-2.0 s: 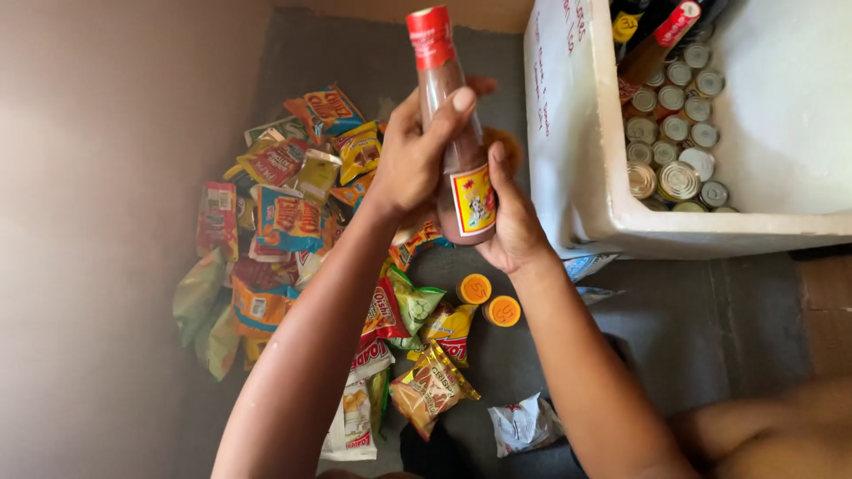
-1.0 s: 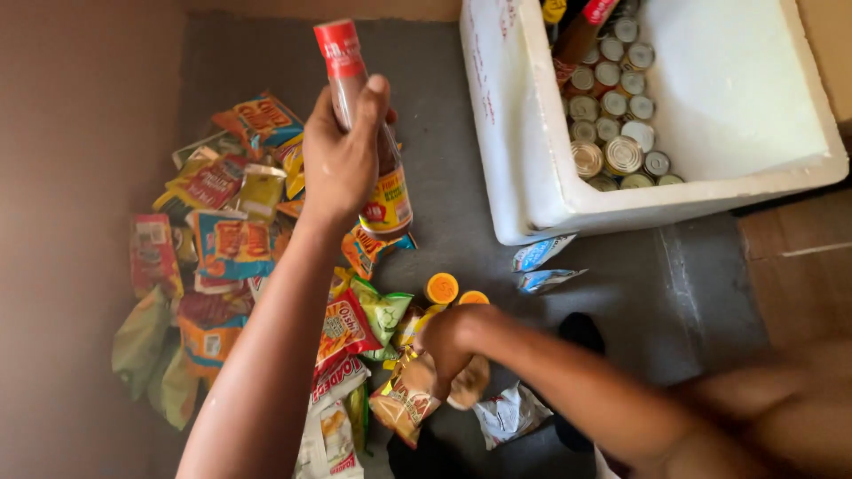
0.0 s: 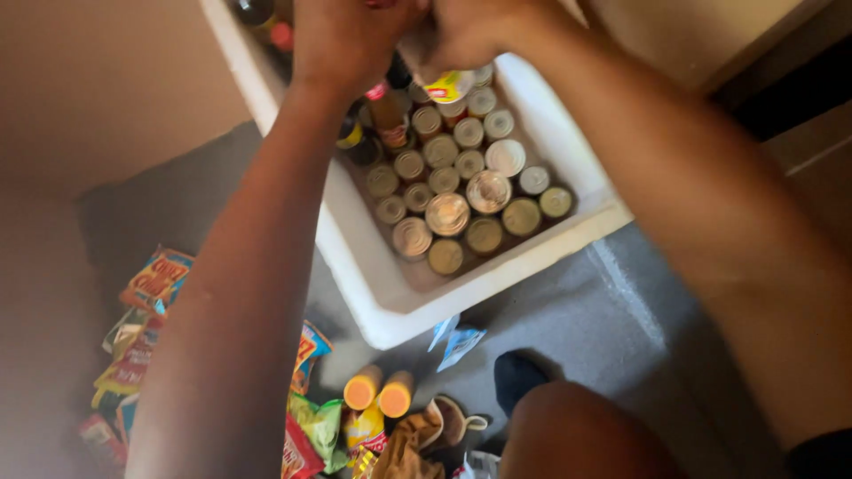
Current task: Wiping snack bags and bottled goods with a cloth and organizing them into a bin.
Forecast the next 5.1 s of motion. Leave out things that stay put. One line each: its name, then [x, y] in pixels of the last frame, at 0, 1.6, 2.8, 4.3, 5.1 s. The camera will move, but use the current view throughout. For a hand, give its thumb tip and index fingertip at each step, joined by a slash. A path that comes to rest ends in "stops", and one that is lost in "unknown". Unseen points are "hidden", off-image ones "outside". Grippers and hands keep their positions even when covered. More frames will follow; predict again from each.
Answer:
peanut butter jar with orange lid: [395, 395] [395, 395] [395, 395] [395, 395] [415, 395]
left hand: [422, 4]/outside [414, 43]/[394, 22] [419, 87]/[416, 40] [260, 252]/[252, 255] [349, 386]/[354, 356]
right hand: [423, 81]/[420, 41] [418, 100]/[410, 44] [414, 117]/[417, 86] [417, 309]/[413, 294] [420, 413]/[428, 388]

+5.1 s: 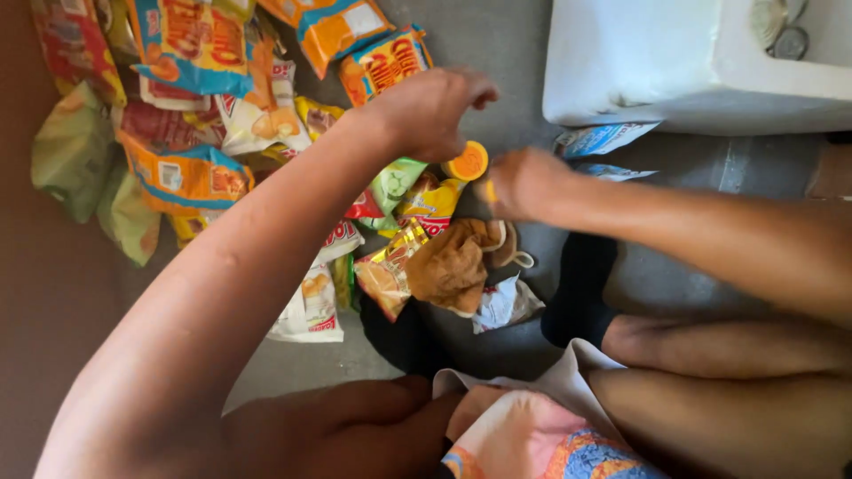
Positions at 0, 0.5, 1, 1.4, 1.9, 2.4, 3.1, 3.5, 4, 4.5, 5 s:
orange-brown cloth: [455, 263] [455, 263] [461, 231] [503, 125] outside outside outside outside outside outside outside
peanut butter jar with orange lid: [490, 190] [454, 67] outside outside outside outside outside outside outside outside outside
right hand: [492, 208]/[509, 189] [475, 1]/[474, 25] [435, 256]/[435, 225] [566, 52]/[553, 36] outside outside outside outside outside outside outside

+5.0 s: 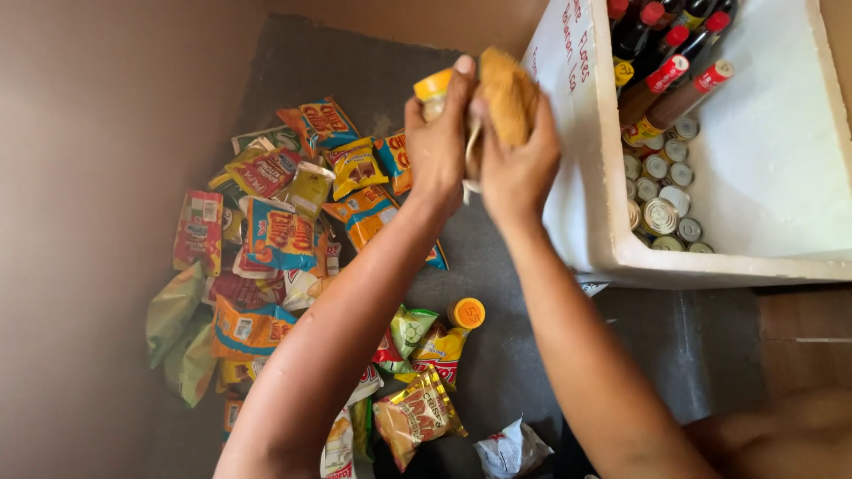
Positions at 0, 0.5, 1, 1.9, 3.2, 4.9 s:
orange-brown cloth: [506, 100] [504, 132] [523, 107] [531, 80] [485, 255] [601, 302]
peanut butter jar with orange lid: [443, 113] [462, 113] [475, 136] [492, 175] [492, 141] [719, 36]
left hand: [460, 66]/[453, 88] [434, 78]/[465, 86] [475, 91]/[476, 101] [486, 96]/[486, 85] [531, 141]/[488, 107] [718, 43]/[716, 39]
right hand: [473, 106]/[501, 81] [483, 130]/[492, 114] [508, 105]/[504, 88] [526, 81]/[513, 66] [514, 192]/[497, 188] [703, 68]/[725, 43]

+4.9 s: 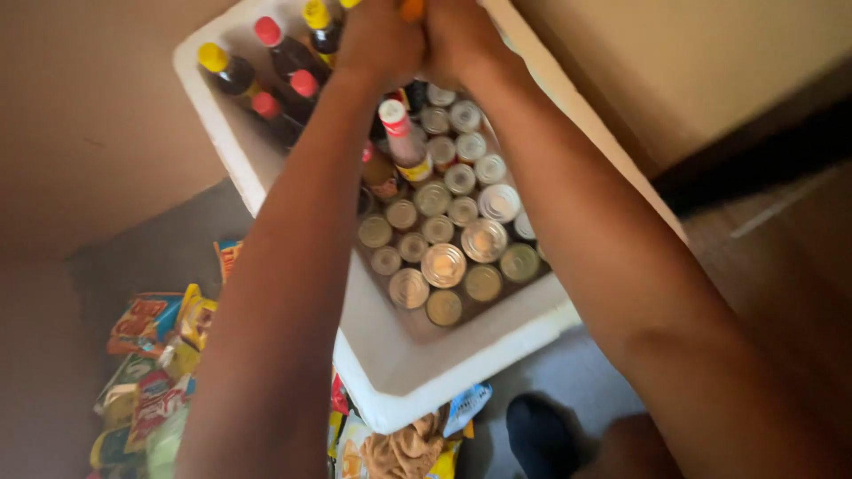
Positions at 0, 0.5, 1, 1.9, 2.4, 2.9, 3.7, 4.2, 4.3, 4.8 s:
orange-brown cloth: [403, 450] [403, 450] [403, 450] [403, 450] [403, 450] [403, 450] [378, 450] [355, 476] outside outside
peanut butter jar with orange lid: [411, 11] [420, 53] [414, 96] [391, 97] stops
peanut butter jar with orange lid: hidden hidden hidden hidden hidden hidden hidden [416, 422] [391, 426] [136, 473]
left hand: [415, 22]/[413, 14] [409, 74]/[410, 51] [397, 88]/[390, 71] [408, 59]/[398, 60] unknown
right hand: [414, 68]/[414, 27] [420, 89]/[420, 39] [412, 125]/[412, 63] [442, 127]/[419, 99] [426, 150]/[407, 136] [402, 428]/[400, 423] [470, 421]/[476, 412] [448, 428]/[443, 419] [431, 436]/[430, 428] [179, 400]/[219, 383]

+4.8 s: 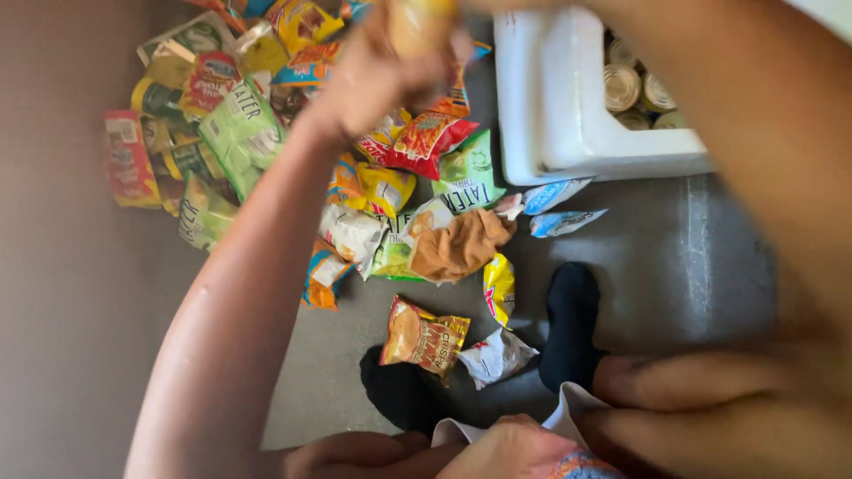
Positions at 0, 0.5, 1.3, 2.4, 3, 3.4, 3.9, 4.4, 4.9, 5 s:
orange-brown cloth: [459, 246] [471, 244] outside outside outside outside outside outside outside outside
peanut butter jar with orange lid: [421, 24] outside outside [488, 9] outside outside outside outside outside outside
left hand: [449, 60]/[447, 33] outside outside outside outside outside outside outside outside outside
right hand: [420, 19]/[434, 46] [487, 252]/[486, 234] outside outside outside outside outside outside outside outside

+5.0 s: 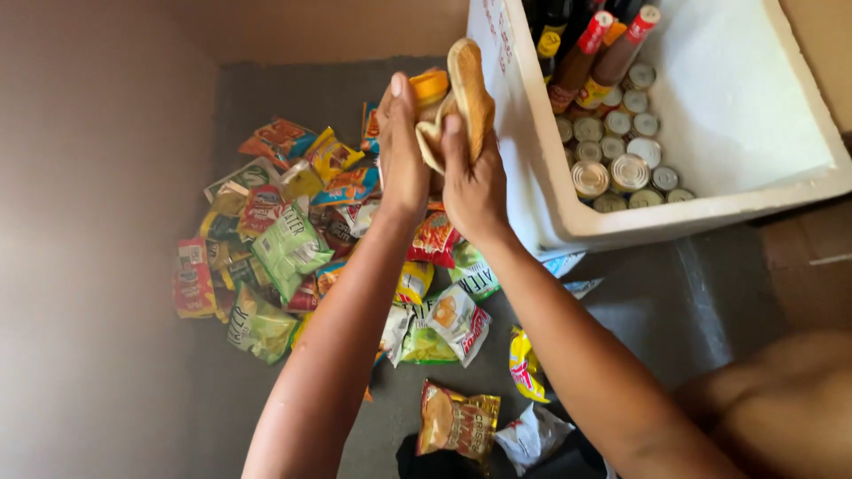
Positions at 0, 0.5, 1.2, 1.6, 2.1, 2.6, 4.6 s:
orange-brown cloth: [463, 104] [475, 136] [496, 139] [507, 137] [471, 78] [455, 125] [487, 292]
peanut butter jar with orange lid: [431, 120] [409, 115] [430, 114] [426, 107] [448, 130] [452, 133] outside
left hand: [402, 87]/[417, 73] [404, 74]/[409, 83] [444, 107]/[427, 87] [381, 91]/[408, 69] [448, 100]/[454, 97] [434, 72]/[438, 93] [648, 10]/outside
right hand: [452, 122]/[443, 107] [449, 159]/[455, 138] [467, 147]/[462, 124] [498, 141]/[484, 120] [479, 61]/[465, 46] [461, 108]/[468, 87] [629, 34]/outside

